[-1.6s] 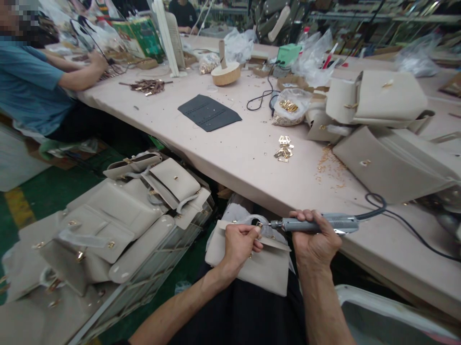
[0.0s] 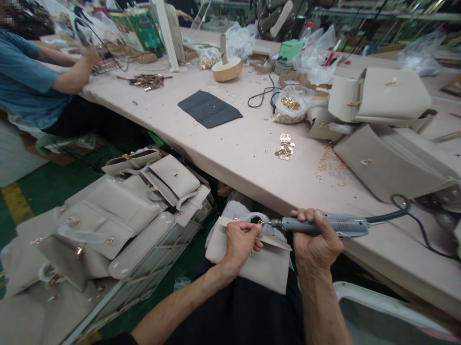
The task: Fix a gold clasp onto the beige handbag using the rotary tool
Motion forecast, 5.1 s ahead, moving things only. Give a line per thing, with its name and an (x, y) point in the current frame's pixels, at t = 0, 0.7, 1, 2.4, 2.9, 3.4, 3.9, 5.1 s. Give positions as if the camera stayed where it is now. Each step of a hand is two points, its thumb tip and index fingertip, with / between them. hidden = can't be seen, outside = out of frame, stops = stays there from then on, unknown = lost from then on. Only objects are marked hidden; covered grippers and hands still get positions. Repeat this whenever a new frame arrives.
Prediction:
grey rotary tool: (321, 226) (323, 228) (325, 229) (326, 227) (327, 228) (333, 230) (345, 230) (406, 226)
beige handbag: (249, 254) (250, 254) (251, 255) (252, 254) (251, 255) (253, 256) (259, 254) (263, 248)
left hand: (264, 223)/(262, 230) (266, 222)/(264, 231) (267, 224)/(265, 231) (266, 224)/(265, 232) (266, 226)/(266, 233) (268, 229)/(270, 232) (276, 232)/(278, 236) (277, 227)/(282, 225)
right hand: (318, 216)/(319, 221) (319, 217)/(320, 223) (321, 218)/(322, 224) (323, 215)/(323, 222) (320, 216)/(321, 223) (319, 216)/(322, 225) (325, 223)/(328, 232) (411, 219)/(403, 225)

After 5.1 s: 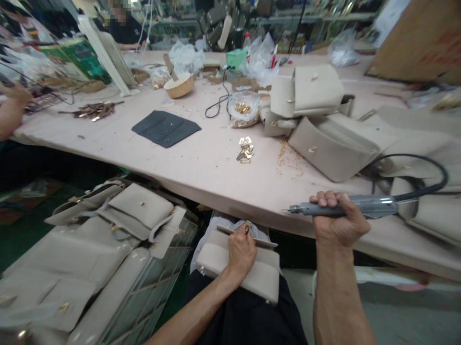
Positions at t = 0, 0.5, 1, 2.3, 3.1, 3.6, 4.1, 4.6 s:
grey rotary tool: (343, 207) (358, 194) (344, 186) (343, 186) (344, 187) (337, 213) (302, 228) (297, 227)
beige handbag: (238, 261) (242, 264) (240, 260) (238, 259) (238, 260) (243, 265) stops
left hand: (249, 234)/(254, 230) (252, 232)/(246, 235) (248, 231)/(244, 234) (246, 230)/(243, 234) (246, 229)/(243, 233) (255, 230)/(251, 231) (255, 236)/(255, 233) (252, 236)/(254, 233)
right hand: (343, 200)/(342, 206) (368, 185)/(368, 190) (353, 177)/(355, 182) (355, 174)/(355, 183) (355, 176)/(356, 184) (341, 205)/(344, 211) (298, 219)/(302, 223) (291, 220)/(296, 221)

